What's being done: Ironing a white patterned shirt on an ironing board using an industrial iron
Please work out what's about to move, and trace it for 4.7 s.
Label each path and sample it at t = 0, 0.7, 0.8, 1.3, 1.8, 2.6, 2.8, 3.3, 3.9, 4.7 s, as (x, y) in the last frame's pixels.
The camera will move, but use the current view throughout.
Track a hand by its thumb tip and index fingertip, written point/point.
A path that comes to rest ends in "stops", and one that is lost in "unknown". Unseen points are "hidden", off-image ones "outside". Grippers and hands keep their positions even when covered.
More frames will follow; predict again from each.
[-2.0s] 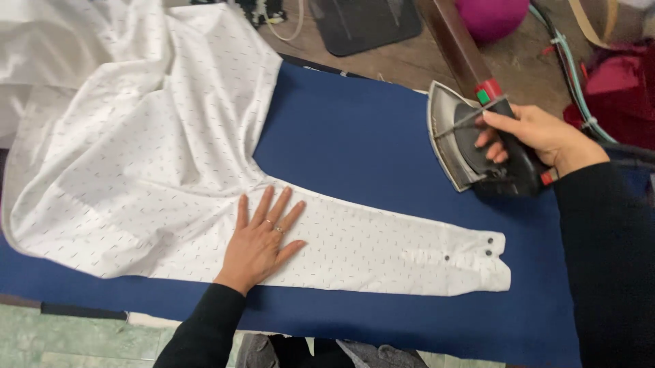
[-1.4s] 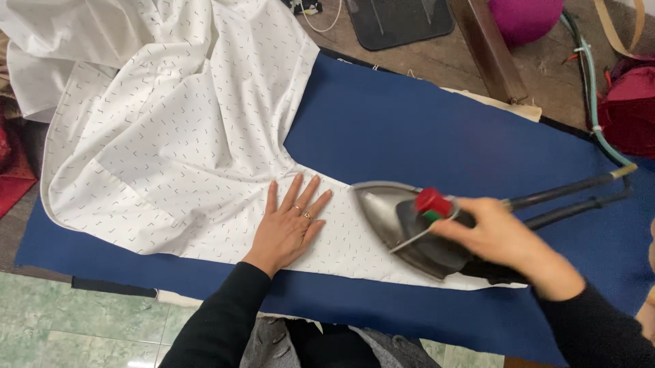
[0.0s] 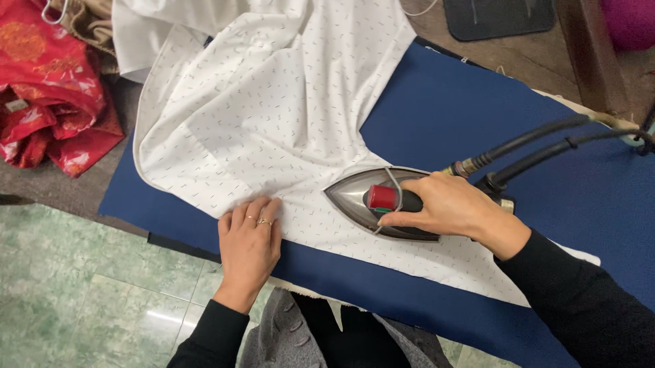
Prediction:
white patterned shirt: (292, 138) (292, 138) (292, 138) (292, 138) (292, 138) (292, 138) (292, 138) (292, 138) (286, 123) (274, 135)
industrial steam iron: (404, 204) (337, 209) (339, 209) (464, 242) (524, 260) (377, 211) (448, 190) (600, 146) (598, 157) (598, 157)
left hand: (275, 222)/(277, 203) (222, 212)/(231, 199) (231, 208)/(240, 194) (307, 198)/(317, 188) (304, 190)/(313, 186) (243, 174)/(251, 164) (190, 183)/(188, 167) (154, 189)/(133, 196) (152, 187)/(186, 160) (181, 176)/(163, 150)
right hand: (379, 221)/(404, 208) (299, 244)/(338, 218) (301, 240)/(339, 218) (434, 268)/(459, 254) (494, 283)/(513, 263) (340, 235)/(380, 220) (416, 200)/(428, 191) (589, 118)/(610, 148) (572, 304)/(571, 296) (614, 270)/(609, 269)

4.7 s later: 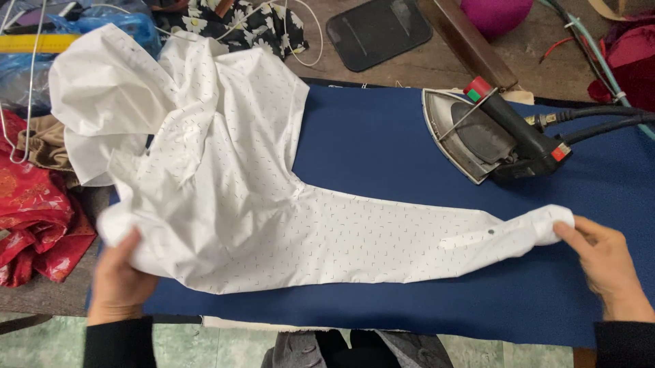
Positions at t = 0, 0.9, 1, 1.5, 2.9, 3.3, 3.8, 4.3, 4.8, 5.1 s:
white patterned shirt: (225, 194) (158, 273) (163, 266) (257, 220) (269, 230) (265, 240) (267, 241) (273, 240) (277, 234) (277, 234)
right hand: (556, 225)/(554, 226) (538, 222)/(525, 215) (560, 231)/(545, 227) (580, 240)/(574, 243) (557, 235)/(552, 240) (557, 243)/(554, 249) (518, 234)/(519, 222) (482, 245)/(484, 231) (423, 251)/(429, 223) (446, 255)/(459, 225)

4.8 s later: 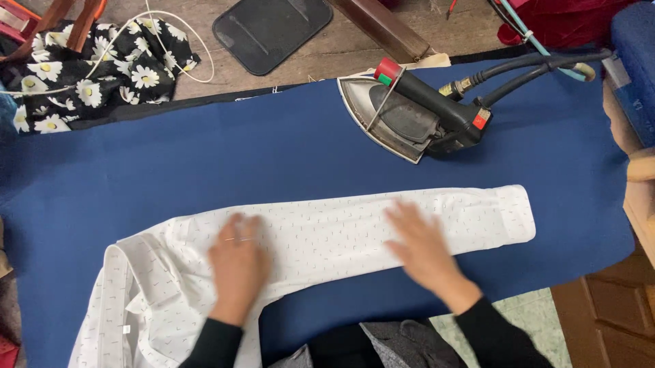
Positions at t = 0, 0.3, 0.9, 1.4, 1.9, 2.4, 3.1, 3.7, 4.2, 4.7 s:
white patterned shirt: (230, 281) (230, 281) (230, 281) (224, 291) (230, 293) (224, 297) (228, 291) stops
industrial steam iron: (408, 113) (408, 113) (410, 114) (402, 160) (372, 234) (275, 238) (386, 230) (425, 225) (307, 200) (366, 129)
left hand: (256, 254)/(256, 220) (249, 256)/(242, 220) (243, 252)/(231, 223) (143, 265)/(119, 281) (155, 262)/(151, 269) (112, 277)/(119, 276) (120, 274)/(126, 275) (120, 276)/(120, 288) (123, 287)/(122, 273) (112, 269)/(117, 278)
right hand: (386, 244)/(386, 212) (410, 239)/(414, 205) (412, 105)/(421, 100) (387, 148)/(401, 157) (336, 259)/(368, 243) (222, 268)/(274, 248) (356, 263)/(385, 250) (399, 253)/(422, 239) (270, 211)/(304, 201) (345, 106)/(364, 108)

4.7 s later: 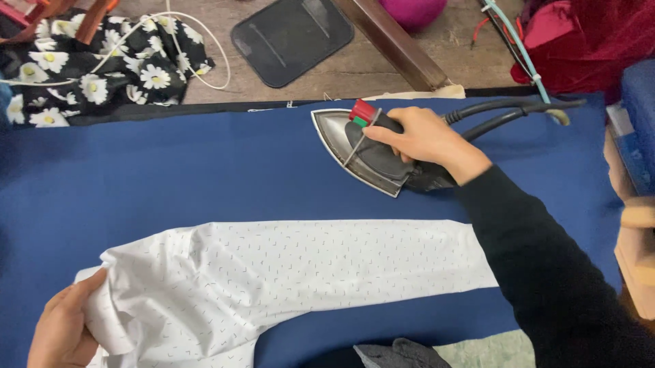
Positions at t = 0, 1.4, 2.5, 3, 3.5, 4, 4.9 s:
white patterned shirt: (225, 307) (152, 240) (154, 248) (156, 247) (157, 237) (163, 245) (151, 254)
left hand: (104, 274)/(108, 284) (26, 308)/(7, 291) outside (78, 297)/(82, 284) (137, 295)/(121, 285) (300, 228)/(297, 229) (326, 300)/(320, 307)
right hand: (370, 130)/(387, 133) (511, 235)/(507, 241) (541, 217)/(542, 223) (504, 236)/(498, 235) (499, 240)/(500, 247) (501, 238)/(494, 231) (493, 233)/(492, 228)

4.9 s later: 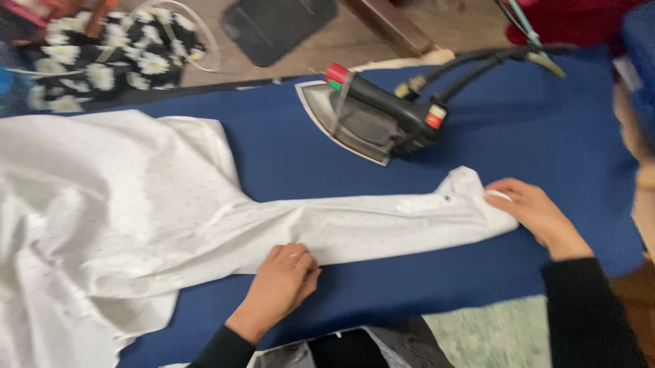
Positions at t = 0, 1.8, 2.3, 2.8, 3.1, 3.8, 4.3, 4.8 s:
white patterned shirt: (154, 225) hidden outside (121, 255) (171, 259) (179, 246) (125, 264) (123, 252)
right hand: (486, 199)/(486, 194) outside outside (334, 195)/(332, 187) (450, 231)/(453, 233) (408, 255)/(419, 245) (406, 111)/(413, 110) (347, 102)/(360, 107)

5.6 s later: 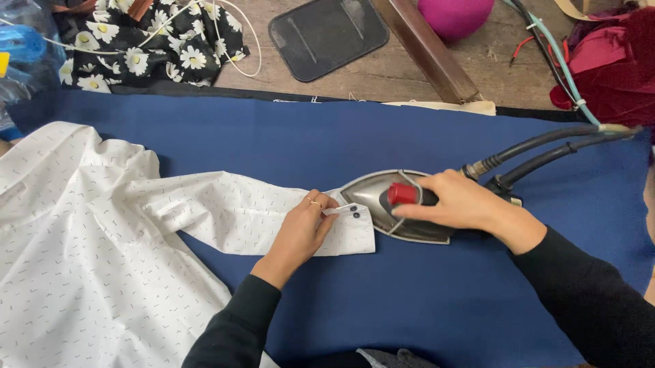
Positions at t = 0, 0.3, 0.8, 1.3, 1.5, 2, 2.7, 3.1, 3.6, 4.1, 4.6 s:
white patterned shirt: (123, 245) (118, 247) (126, 257) (113, 267) (105, 267) (88, 277) (90, 272) (72, 276) (103, 263) stops
industrial steam iron: (420, 206) (418, 208) (419, 245) (421, 293) (418, 288) (417, 230) (448, 183) stops
left hand: (333, 218)/(334, 211) (328, 212)/(330, 204) (344, 283)/(335, 280) (305, 300)/(307, 268) (293, 264)/(288, 258) (297, 261)/(292, 232) (248, 220)/(267, 205) (184, 260)/(188, 243) (247, 255)/(243, 236) (238, 249)/(234, 252) (266, 216)/(270, 207)
right hand: (394, 217)/(413, 211) (382, 214)/(414, 211) (383, 265)/(411, 253) (382, 326)/(409, 302) (379, 315)/(406, 293) (382, 224)/(411, 226) (366, 201)/(342, 188) (376, 209)/(367, 209) (349, 201)/(349, 189) (350, 191)/(351, 179) (451, 144)/(462, 159)

